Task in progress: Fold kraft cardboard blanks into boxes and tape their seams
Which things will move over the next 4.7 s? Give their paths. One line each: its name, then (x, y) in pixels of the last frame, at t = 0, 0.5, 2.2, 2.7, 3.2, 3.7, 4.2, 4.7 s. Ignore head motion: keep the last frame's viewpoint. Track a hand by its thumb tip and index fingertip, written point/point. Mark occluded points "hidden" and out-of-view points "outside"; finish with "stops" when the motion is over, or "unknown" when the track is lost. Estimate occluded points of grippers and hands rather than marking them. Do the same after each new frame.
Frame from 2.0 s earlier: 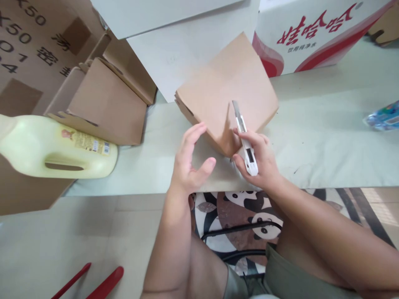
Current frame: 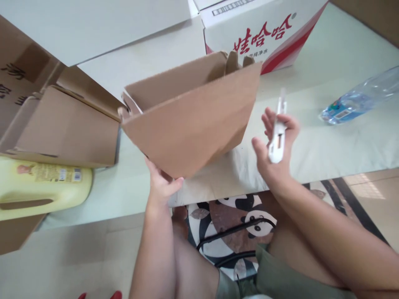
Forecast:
small kraft cardboard box: (192, 112) (181, 140) (154, 159) (154, 159) (160, 162) (158, 167) (163, 166) (173, 157)
white utility knife: (279, 130) (254, 141) hidden hidden (236, 229) (222, 169) (228, 172) (236, 154)
left hand: (186, 180)/(161, 151) (164, 184)/(143, 159) (125, 187)/(97, 175) (126, 186)/(97, 176) (131, 192)/(106, 184) (101, 200)/(115, 187) (76, 204)/(138, 182) (144, 184)/(147, 169)
right hand: (249, 143)/(267, 120) (231, 155)/(243, 132) unknown

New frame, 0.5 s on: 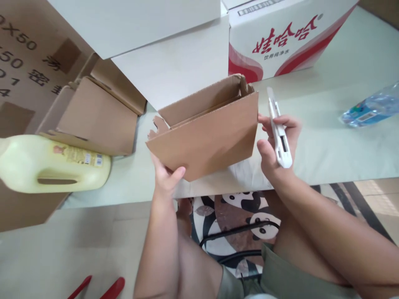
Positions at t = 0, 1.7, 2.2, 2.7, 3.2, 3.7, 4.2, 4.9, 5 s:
small kraft cardboard box: (204, 129) (182, 143) (181, 143) (188, 145) (189, 148) (192, 148) (198, 143) (200, 148) (201, 147)
white utility knife: (279, 131) hidden hidden (296, 186) (255, 151) (259, 155) (263, 142) (256, 144) (255, 143)
left hand: (184, 170)/(164, 146) (156, 165)/(132, 153) (156, 165)/(132, 153) (160, 171)/(139, 161) (138, 173)/(150, 163) (118, 174)/(165, 163) (170, 166)/(171, 154) (176, 160)/(172, 150) (181, 165)/(175, 155)

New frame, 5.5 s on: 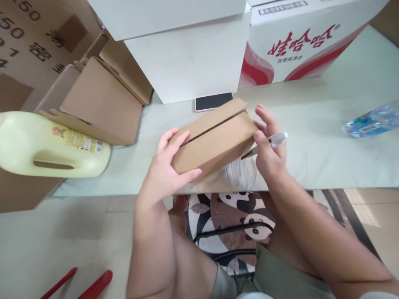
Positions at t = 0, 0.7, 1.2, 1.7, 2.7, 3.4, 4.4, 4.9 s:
small kraft cardboard box: (212, 140) (211, 119) (213, 131) (210, 129) (187, 123) (203, 126) (205, 135) (196, 153)
white utility knife: (269, 144) (256, 155) (256, 150) (249, 153) hidden (258, 143) stops
left hand: (200, 172)/(187, 134) (179, 143)/(190, 143) (200, 153)/(201, 149) (217, 159)/(223, 144) (159, 148)/(152, 143) (164, 142)/(171, 140) (158, 155)/(163, 149) (152, 151)/(154, 161)
right hand: (255, 133)/(254, 111) (244, 145)/(231, 117) (235, 150)/(220, 136) (230, 153)/(219, 131) unknown

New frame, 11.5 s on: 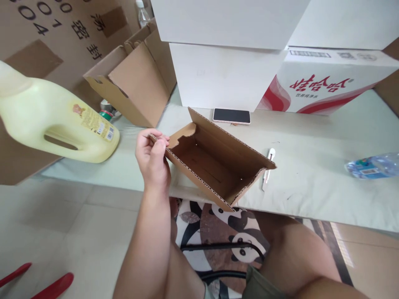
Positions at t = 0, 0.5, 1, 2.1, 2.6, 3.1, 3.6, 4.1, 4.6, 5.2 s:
small kraft cardboard box: (215, 162) (216, 161) (216, 163) (218, 156) (208, 151) (211, 127) (238, 137) (228, 141) (224, 148) (249, 171)
left hand: (162, 137)/(159, 139) (163, 138)/(159, 138) (160, 141)/(157, 138) (184, 139)/(185, 130) (167, 140)/(174, 132) unknown

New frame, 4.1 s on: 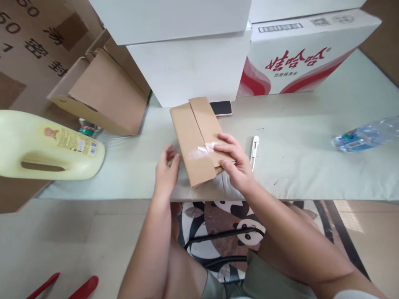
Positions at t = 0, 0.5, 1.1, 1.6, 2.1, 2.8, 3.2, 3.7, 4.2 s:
white utility knife: (254, 152) (254, 152) (254, 152) (261, 150) outside outside (386, 209) (396, 215) (312, 151)
small kraft cardboard box: (198, 141) (195, 149) (225, 167) (238, 173) (264, 163) (262, 167) (260, 167) (263, 167) (269, 170)
left hand: (182, 153)/(178, 149) (182, 159)/(191, 148) (211, 182)/(217, 165) (231, 188)/(227, 167) (276, 174)/(264, 161) (278, 187)/(261, 162) (281, 185)/(261, 160) (284, 189)/(262, 161) (277, 197)/(261, 168)
right hand: (220, 161)/(212, 150) (218, 171)/(206, 162) (263, 157)/(253, 153) (262, 158)/(258, 150) (391, 158)/outside (356, 174)/(312, 189) (344, 188)/(301, 187) (346, 191)/(320, 197) (298, 141)/(290, 142)

